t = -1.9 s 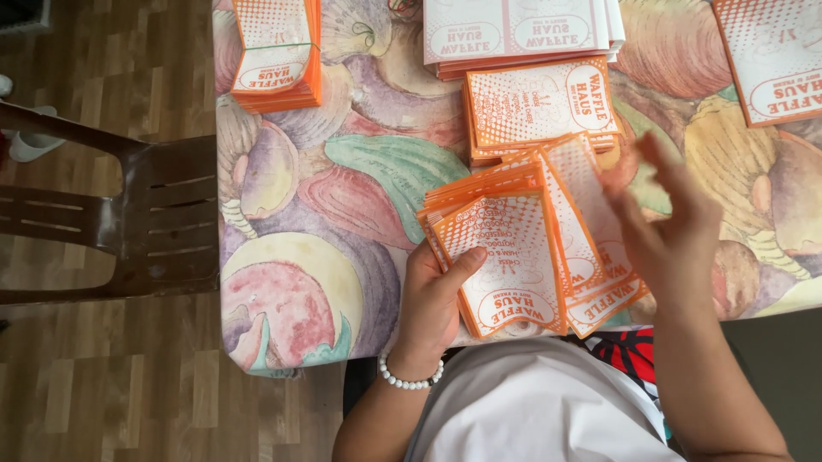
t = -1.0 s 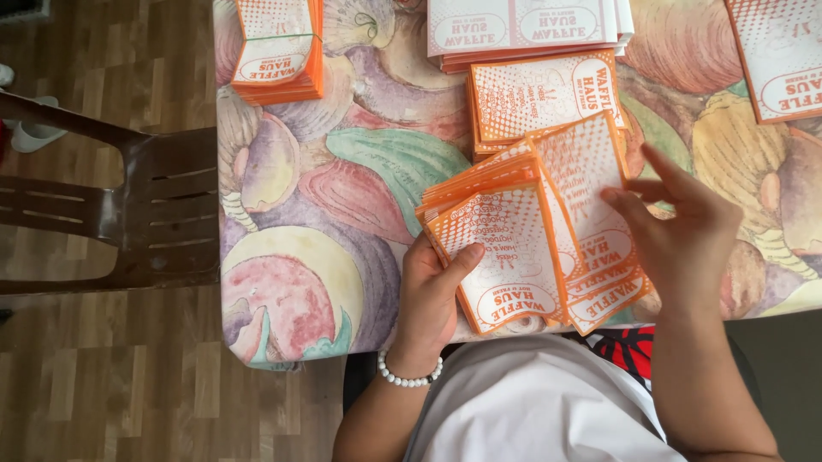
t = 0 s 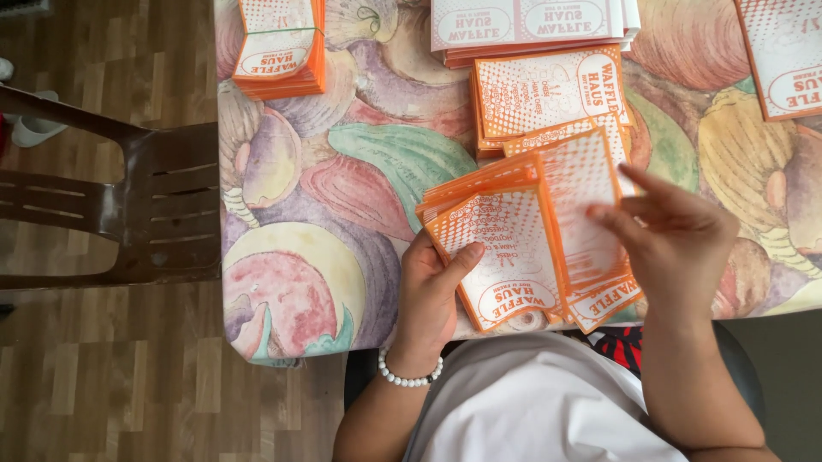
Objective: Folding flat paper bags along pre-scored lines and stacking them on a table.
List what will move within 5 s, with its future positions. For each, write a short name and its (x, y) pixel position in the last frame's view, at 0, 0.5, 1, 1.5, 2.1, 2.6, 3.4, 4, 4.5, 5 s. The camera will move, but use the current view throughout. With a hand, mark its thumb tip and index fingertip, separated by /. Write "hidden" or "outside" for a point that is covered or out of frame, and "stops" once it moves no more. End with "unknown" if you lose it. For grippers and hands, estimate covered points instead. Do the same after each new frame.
right hand: (592, 208)/(624, 164) (581, 228)/(608, 178) (575, 237)/(597, 181) (570, 237)/(591, 187) (576, 225)/(597, 178) (560, 238)/(573, 192) (577, 227)/(601, 179) (564, 245)/(579, 199) (599, 187)/(647, 153) (611, 192)/(648, 148)

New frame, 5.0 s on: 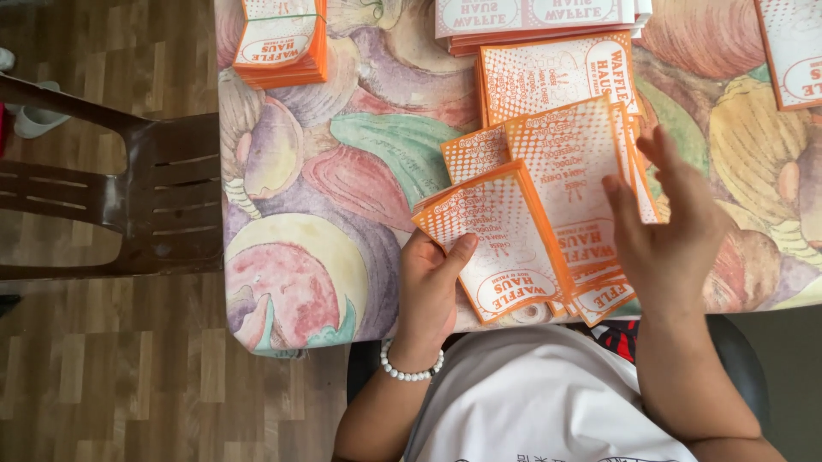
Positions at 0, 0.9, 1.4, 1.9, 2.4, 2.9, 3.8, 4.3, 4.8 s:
bunch of orange and white Waffle Haus paper bags: (496, 243) (498, 246) (495, 248) (498, 247) (494, 247) (463, 258) (561, 246) stops
left hand: (475, 235)/(468, 211) (476, 235)/(470, 217) (477, 236)/(467, 222) (478, 239)/(470, 229) (474, 239)/(466, 231) (444, 247)/(421, 233) (526, 251)/(470, 196) stops
right hand: (618, 182)/(657, 137) (584, 216)/(605, 173) (560, 235)/(581, 187) (562, 231)/(578, 179) (605, 188)/(663, 135) (619, 190)/(700, 127) (573, 243)/(635, 135) (569, 239)/(582, 211) (577, 235)/(575, 169)

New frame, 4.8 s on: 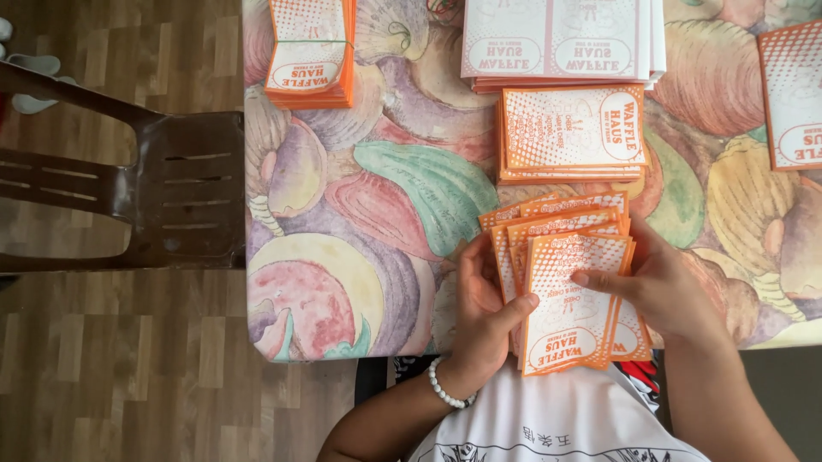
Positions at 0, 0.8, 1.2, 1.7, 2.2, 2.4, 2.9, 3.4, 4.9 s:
bunch of orange and white Waffle Haus paper bags: (565, 289) (457, 268) (507, 274) (566, 256) (606, 293) (603, 263) (598, 257) (596, 238) (609, 248)
left hand: (533, 296)/(491, 237) (444, 260)/(439, 234) (486, 298)/(479, 268) (536, 299)/(502, 263) (592, 323)/(545, 235) (593, 320)/(553, 228) (584, 312)/(539, 227) (582, 302)/(536, 225) (594, 295)/(550, 256)
right hand: (579, 279)/(582, 215) (553, 259)/(582, 238) (591, 253)/(627, 234) (611, 301)/(611, 239) (609, 296)/(660, 213) (635, 249)/(628, 200) (608, 313)/(662, 209) (744, 279)/(672, 164) (794, 285)/(788, 138)

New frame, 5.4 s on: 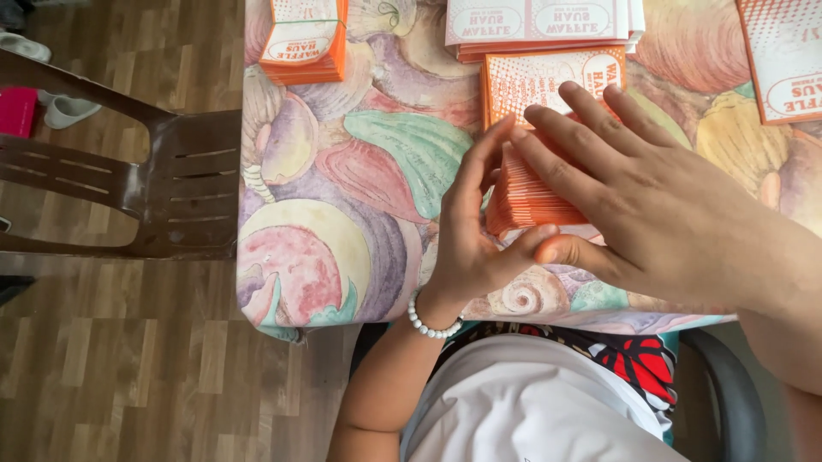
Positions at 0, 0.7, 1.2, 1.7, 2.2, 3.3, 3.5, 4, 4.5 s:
bunch of orange and white Waffle Haus paper bags: (546, 190) (572, 190) (569, 182) (589, 233) (585, 220) (583, 213) (582, 213) (582, 208) (575, 210)
left hand: (549, 230)/(509, 121) (544, 196)/(529, 173) (517, 177)/(511, 167) (497, 276)/(449, 199) (549, 298)/(557, 191) (547, 288)/(550, 195) (536, 276)/(549, 196) (547, 249)/(543, 182) (549, 250)/(544, 200)
right hand: (541, 260)/(516, 139) (625, 181)/(614, 146) (609, 200)/(640, 71) (583, 200)/(576, 194) (591, 237)/(554, 161) (582, 262)/(565, 227) (585, 256)/(554, 252) (577, 239)/(560, 197) (616, 259)/(592, 175)

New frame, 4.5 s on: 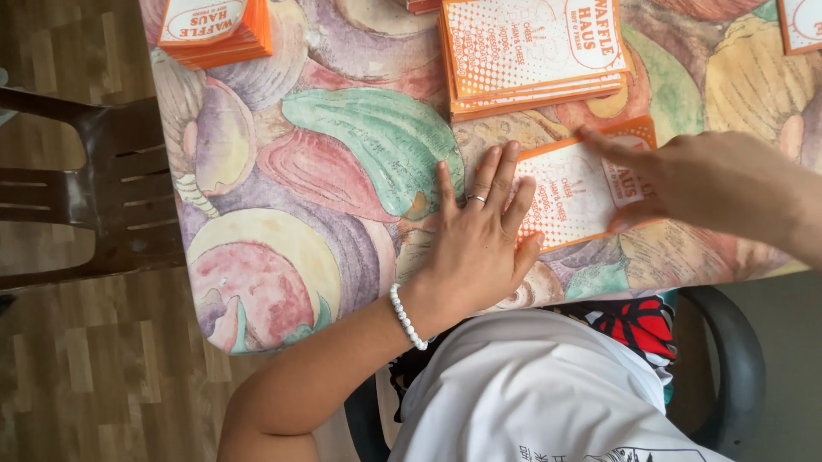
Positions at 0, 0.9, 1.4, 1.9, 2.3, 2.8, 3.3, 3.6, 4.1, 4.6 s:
bunch of orange and white Waffle Haus paper bags: (570, 184) (575, 191) (574, 190) (569, 197) (568, 201) (587, 193) (636, 33) (579, 28) (581, 31) (586, 25)
neat stack of orange and white Waffle Haus paper bags: (534, 54) (534, 54) (534, 54) (534, 54) (534, 54) (534, 54) (534, 54) (534, 54) (523, 43) (548, 6)
left hand: (543, 236)/(533, 177) (544, 241)/(535, 180) (539, 240)/(521, 151) (544, 222)/(524, 150) (539, 222)/(531, 161) (538, 178)/(532, 162) outside/(440, 19) (491, 13)/(435, 22) (508, 49)/(460, 29) (517, 36)/outside
right hand: (619, 235)/(587, 137) (627, 236)/(600, 141) (631, 242)/(574, 122) (630, 242)/(577, 129) (630, 241)/(553, 124) (652, 207)/(600, 109) (675, 15)/(670, 16) (616, 11)/(619, 7) (619, 11)/outside (629, 4)/(629, 8)

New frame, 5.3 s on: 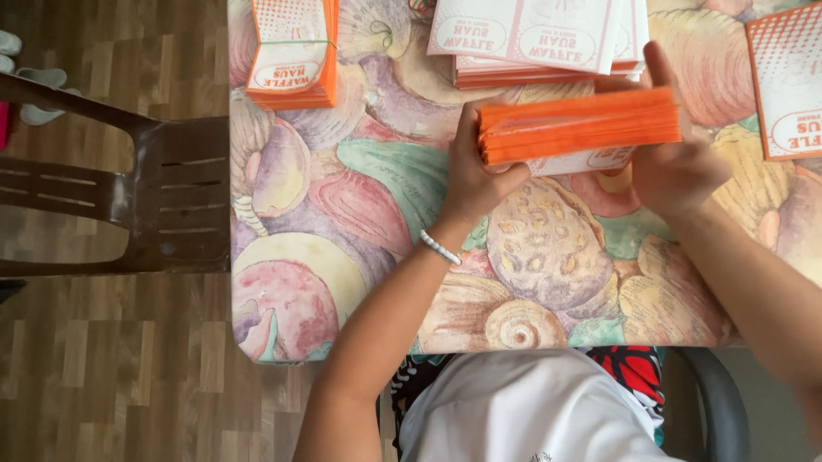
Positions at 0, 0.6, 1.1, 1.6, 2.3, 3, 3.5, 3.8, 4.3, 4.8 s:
bunch of orange and white Waffle Haus paper bags: (581, 135) (583, 142) (581, 145) (569, 141) (569, 152) (558, 158) (550, 158) (550, 157) (554, 155) (563, 158)
neat stack of orange and white Waffle Haus paper bags: (578, 109) (574, 112) (570, 109) (555, 121) (558, 141) (553, 174) (545, 171) (545, 170) (550, 168) (560, 171)
left hand: (524, 165)/(508, 121) (539, 170)/(511, 113) (545, 181)/(508, 109) (536, 171)/(506, 131) (514, 164)/(491, 161) (515, 223)/(526, 113) (499, 213)/(520, 124) (500, 215)/(522, 121) (497, 210)/(525, 119) (498, 209)/(537, 122)
right hand: (673, 142)/(650, 49) (740, 98)/(652, 47) (729, 104)/(638, 49) (612, 178)/(639, 38) (561, 161)/(555, 139) (540, 166)/(513, 96) (554, 214)/(515, 98) (559, 215)/(517, 95) (591, 211)/(611, 61) (596, 214)/(669, 93)

